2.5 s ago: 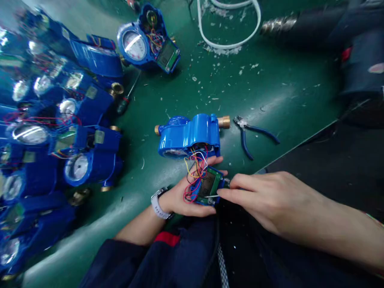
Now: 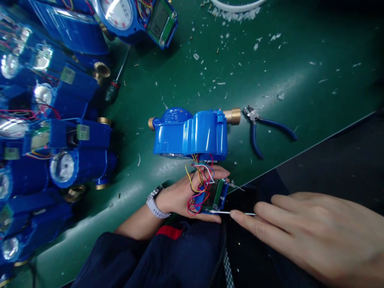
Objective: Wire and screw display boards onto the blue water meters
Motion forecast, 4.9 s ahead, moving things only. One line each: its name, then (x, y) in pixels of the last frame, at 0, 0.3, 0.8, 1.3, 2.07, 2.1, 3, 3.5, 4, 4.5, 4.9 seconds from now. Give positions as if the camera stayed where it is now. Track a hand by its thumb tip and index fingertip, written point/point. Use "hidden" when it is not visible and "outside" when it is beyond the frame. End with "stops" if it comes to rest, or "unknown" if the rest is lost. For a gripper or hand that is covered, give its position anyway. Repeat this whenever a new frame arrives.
black-handled screwdriver: (252, 214) (251, 214) (247, 217) (248, 217) (249, 219) (249, 219) (245, 211) (222, 209) hidden hidden hidden
left hand: (216, 233)/(228, 176) (218, 233)/(228, 179) (219, 231)/(224, 186) (220, 227)/(223, 189) (216, 213)/(223, 189) (216, 213)/(223, 189) (221, 218)/(223, 190) (222, 228)/(220, 187) (217, 219)/(217, 187) (219, 230)/(214, 183) (220, 232)/(215, 182)
right hand: (274, 223)/(236, 217) (267, 230)/(233, 215) (265, 230)/(229, 216) (269, 228)/(231, 216) (257, 232)/(229, 215) (257, 233)/(229, 215) (256, 221)/(228, 212) (253, 211)/(224, 213) (245, 213)/(205, 209) (230, 209)/(198, 202) (252, 210)/(213, 210)

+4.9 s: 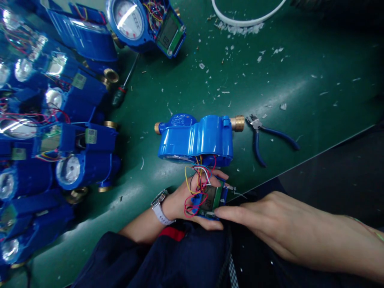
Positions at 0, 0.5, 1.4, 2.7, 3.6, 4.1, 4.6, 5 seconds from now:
blue water meter body: (196, 138) (196, 138) (196, 138) (196, 138) (196, 138) (197, 136) (202, 113) (203, 114)
green LCD display board in blue frame: (212, 199) (214, 198) (214, 218) (215, 215) (237, 208) (258, 177) (234, 96) (228, 86)
black-handled screwdriver: hidden hidden (287, 102) (372, 68) stops
left hand: (223, 240)/(219, 189) (219, 241)/(217, 190) (192, 256)/(234, 173) (177, 220)/(231, 172) (203, 214)/(232, 160) (186, 161)/(170, 130) (186, 87)/(190, 104) (182, 98)/(197, 90)
right hand: (255, 219)/(216, 218) (237, 223)/(200, 213) (269, 102)/(270, 70) (278, 167)/(285, 175) (233, 239)/(255, 183) (262, 196)/(267, 149) (245, 125)/(242, 21) (246, 114)/outside

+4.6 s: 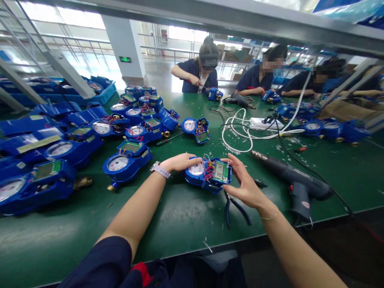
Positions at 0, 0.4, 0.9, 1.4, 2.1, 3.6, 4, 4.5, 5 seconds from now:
blue water meter body: (203, 174) (203, 174) (205, 175) (206, 176) (206, 175) (206, 192) (201, 201) (201, 211) (199, 220)
green LCD display board in blue frame: (221, 172) (220, 168) (221, 172) (226, 171) (220, 174) (215, 176) (208, 180) (211, 190) (212, 200)
left hand: (204, 160)/(200, 166) (201, 162)/(206, 162) (200, 162)/(205, 164) (201, 163)/(205, 165) (201, 162)/(205, 165) (200, 196)/(194, 174) (194, 216)/(186, 184) (192, 226)/(187, 186) (188, 237)/(187, 190)
right hand: (222, 185)/(227, 155) (223, 179)/(225, 150) (224, 182)/(226, 156) (226, 183)/(231, 157) (222, 184)/(223, 163) (221, 201)/(214, 190) (207, 200)/(204, 194) (208, 217)/(208, 199) (206, 233)/(209, 203)

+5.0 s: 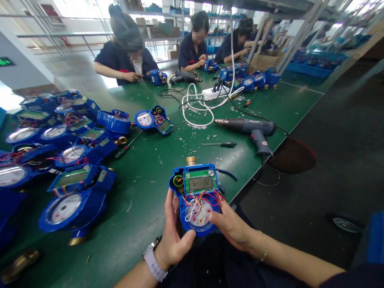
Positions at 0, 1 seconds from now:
blue water meter body: (197, 205) (212, 222)
green LCD display board in blue frame: (200, 182) (219, 199)
left hand: (194, 228)/(172, 187) (205, 252)/(186, 196)
right hand: (208, 215)/(199, 186) (228, 249)/(216, 198)

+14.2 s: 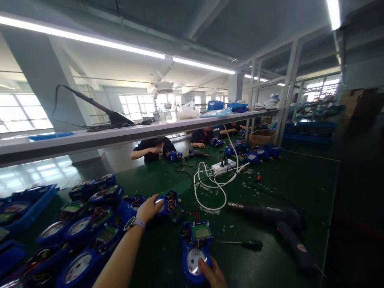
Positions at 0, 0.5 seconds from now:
blue water meter body: (196, 254) (185, 212)
green LCD display board in blue frame: (202, 231) (190, 197)
blue water meter with display board: (167, 206) (167, 196)
right hand: (201, 255)/(198, 254) (188, 211)/(189, 214)

